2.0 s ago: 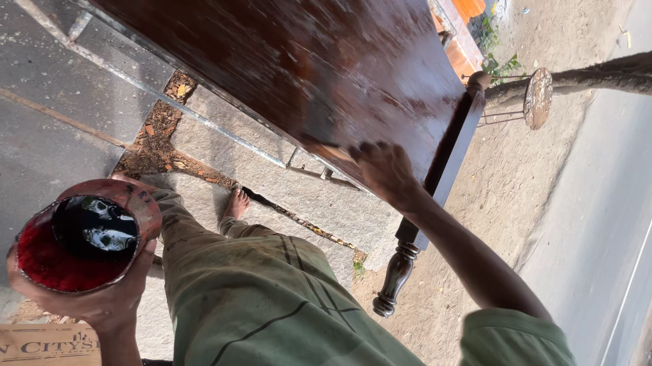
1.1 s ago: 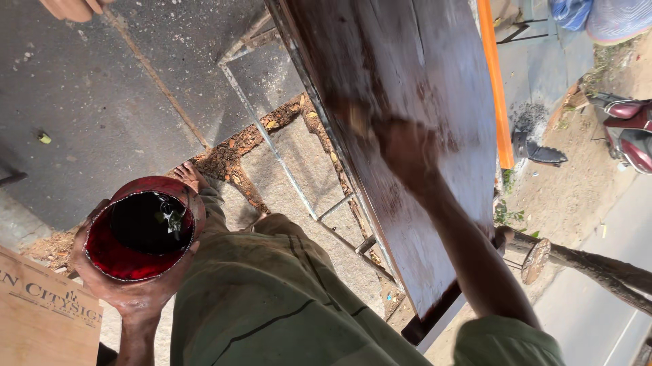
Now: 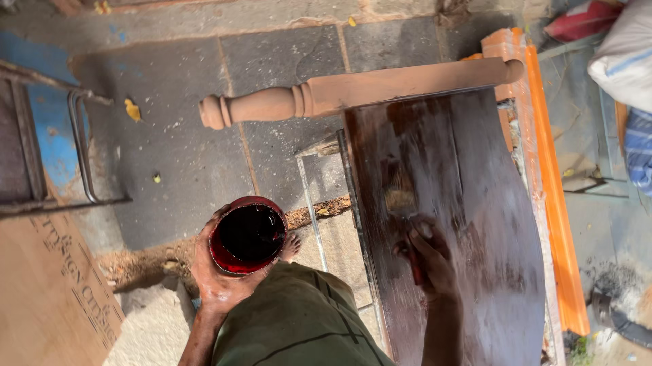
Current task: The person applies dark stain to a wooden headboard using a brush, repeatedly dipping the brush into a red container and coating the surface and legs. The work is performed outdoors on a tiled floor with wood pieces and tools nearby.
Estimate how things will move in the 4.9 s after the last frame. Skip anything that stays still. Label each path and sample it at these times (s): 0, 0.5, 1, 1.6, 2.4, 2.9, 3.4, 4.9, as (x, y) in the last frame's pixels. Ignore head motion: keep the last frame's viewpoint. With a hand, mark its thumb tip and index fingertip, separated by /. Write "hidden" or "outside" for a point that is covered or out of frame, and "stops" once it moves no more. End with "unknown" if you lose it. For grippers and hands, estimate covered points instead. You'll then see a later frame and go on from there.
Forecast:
red stain container: (248, 236) (261, 178) (249, 141) (257, 143) (184, 106) (171, 86) (185, 32) outside
red-handled paintbrush: (403, 216) (386, 223) (269, 176) (321, 215) (317, 210) (291, 162) (295, 162) (300, 164)
left hand: (271, 256)/(217, 219) (259, 209)/(251, 142) (237, 179)/(249, 102) (245, 175)/(261, 102) (180, 143)/(181, 68) (172, 126)/(162, 44) (175, 70)/outside (166, 28)/outside
right hand: (414, 235)/(414, 221) (368, 222)/(378, 206) (266, 194)/(298, 174) (335, 240)/(328, 233) (285, 219)/(299, 210) (253, 175)/(273, 161) (268, 168)/(287, 177) (279, 168)/(285, 181)

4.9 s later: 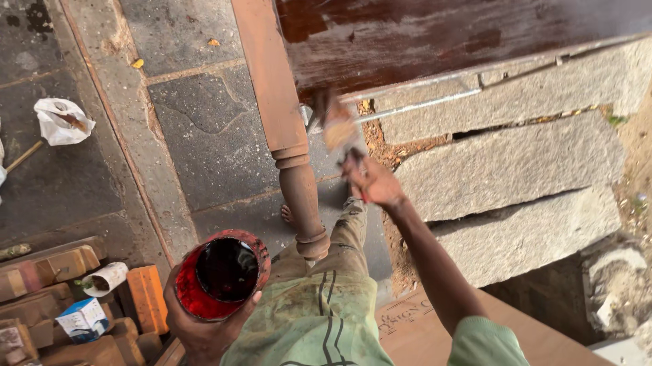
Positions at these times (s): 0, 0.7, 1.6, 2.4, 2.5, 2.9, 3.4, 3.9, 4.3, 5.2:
red stain container: (221, 274) (220, 268) (228, 256) (203, 259) (208, 256) (215, 250) (209, 252) (231, 246) (221, 251) (236, 248)
red-handled paintbrush: (345, 143) (422, 147) (422, 166) (425, 122) (406, 120) (386, 119) (489, 117) (371, 148) (366, 136) (348, 137)
left hand: (255, 294)/(185, 262) (253, 285)/(187, 251) (262, 277)/(196, 240) (237, 281)/(167, 242) (237, 276)/(169, 234) (247, 274)/(177, 231) (247, 274)/(193, 226) (262, 268)/(193, 221) (254, 274)/(184, 237) (271, 272)/(204, 235)
right hand: (354, 169)/(360, 158) (391, 166)/(402, 151) (456, 188)/(437, 173) (429, 140)/(426, 136) (418, 137)/(415, 131) (396, 134)/(389, 127) (493, 130)/(488, 129) (394, 154)/(386, 147) (383, 160)/(379, 150) (355, 155)/(358, 140)

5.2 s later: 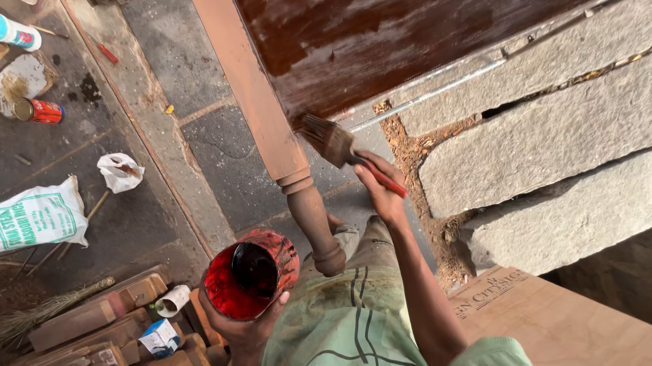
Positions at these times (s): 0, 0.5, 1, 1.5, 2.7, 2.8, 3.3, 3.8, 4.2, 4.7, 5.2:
red stain container: (250, 274) (245, 266) (249, 264) (281, 267) (300, 258) (305, 249) (284, 292) (266, 270) (234, 234) (142, 219) (132, 207)
red-handled paintbrush: (344, 150) (412, 118) (416, 100) (374, 93) (352, 153) (363, 209) (272, 344) (356, 247) (378, 213) (338, 215) (333, 211)
left hand: (284, 293)/(220, 266) (281, 287)/(212, 257) (289, 261)/(212, 243) (324, 268)/(243, 274) (337, 264)/(268, 255) (337, 259)/(270, 244) (311, 310)/(246, 279) (295, 295)/(229, 251) (260, 257)/(193, 215) (167, 242)/(110, 194) (155, 233)/(103, 178)
right hand: (354, 167)/(356, 150) (416, 121)/(416, 113) (441, 99)/(424, 98) (382, 119)/(377, 109) (380, 169)/(372, 141) (388, 217)/(382, 190) (282, 362)/(264, 337) (389, 242)/(383, 242) (394, 227)/(395, 212) (330, 223)/(342, 213) (342, 210)/(352, 209)

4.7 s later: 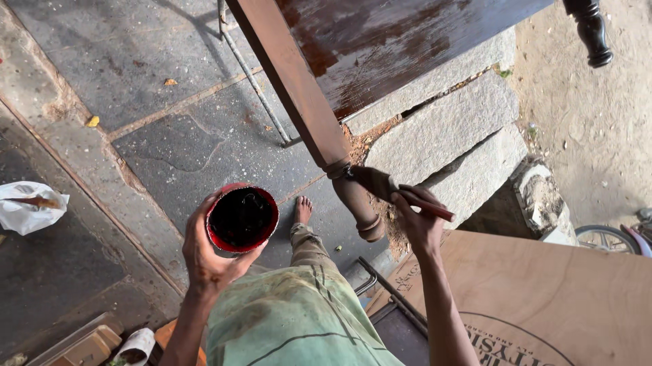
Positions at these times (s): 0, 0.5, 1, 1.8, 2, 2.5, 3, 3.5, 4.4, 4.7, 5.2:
red stain container: (241, 219) (229, 208) (226, 214) (210, 216) (213, 217) (212, 222) (198, 228) (246, 221) (277, 227) (280, 229) (272, 240)
red-handled paintbrush: (391, 188) (381, 188) (371, 178) (320, 206) (322, 216) (305, 209) (400, 166) (413, 171) (358, 157) (362, 167) (357, 163)
left hand: (262, 238)/(213, 197) (249, 232)/(202, 183) (250, 239)/(196, 191) (233, 244)/(181, 192) (237, 245)/(184, 191) (235, 250)/(180, 198) (224, 255)/(163, 207) (271, 247)/(216, 201) (312, 240)/(244, 223) (313, 243)/(248, 226) (301, 260)/(236, 258)
right hand: (388, 196)/(392, 187) (393, 184)/(393, 185) (378, 186)/(377, 187) (313, 217)/(326, 217) (316, 223)/(332, 221) (299, 214)/(311, 212) (399, 170)/(402, 168) (412, 168)/(410, 166) (375, 151)/(370, 154) (377, 163)/(372, 163) (364, 154)/(356, 156)

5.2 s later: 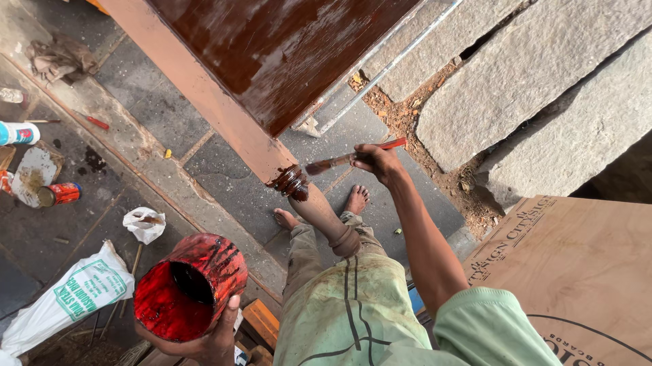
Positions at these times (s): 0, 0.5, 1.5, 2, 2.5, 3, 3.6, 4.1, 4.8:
red stain container: (189, 287) (189, 290) outside outside outside outside outside outside outside
red-handled paintbrush: (350, 158) (340, 160) (272, 232) (270, 207) (281, 199) (266, 195) (271, 195) (272, 207) (285, 195)
left hand: (232, 299)/(138, 314) (229, 299)/(137, 317) outside outside outside outside outside outside outside
right hand: (354, 147)/(351, 148) (357, 143)/(353, 145) (271, 240)/(270, 232) (276, 202)/(272, 201) (281, 202)/(275, 194) (267, 195)/(263, 190) (274, 200)/(267, 198) (276, 208)/(271, 209) (282, 204)/(284, 189)

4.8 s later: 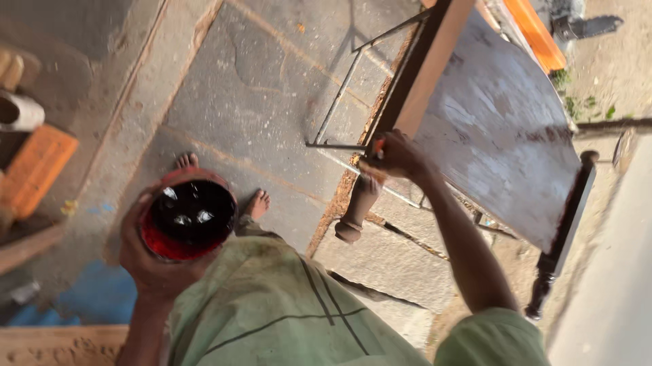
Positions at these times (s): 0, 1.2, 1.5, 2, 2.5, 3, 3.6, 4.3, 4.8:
red stain container: (187, 215) (355, 191) (368, 191) (327, 158) (280, 138) (296, 152) (323, 176) (336, 190) (314, 196)
red-handled paintbrush: (374, 165) (388, 216) (409, 247) (401, 241) (394, 213) (395, 248) (377, 215) (362, 237) (356, 218)
left hand: (218, 235)/(146, 198) (334, 217)/(371, 161) (350, 215)/(384, 159) (317, 186)/(331, 125) (282, 172)/(271, 103) (296, 185)/(290, 118) (330, 208)/(302, 162) (344, 220)/(321, 176) (327, 229)/(289, 197)
right hand: (366, 164)/(376, 162) (372, 206)/(369, 209) (424, 261)/(422, 254) (399, 244)/(405, 240) (399, 212)/(401, 209) (401, 253)/(400, 246) (384, 226)/(375, 218) (371, 243)/(358, 233) (364, 224)/(356, 222)

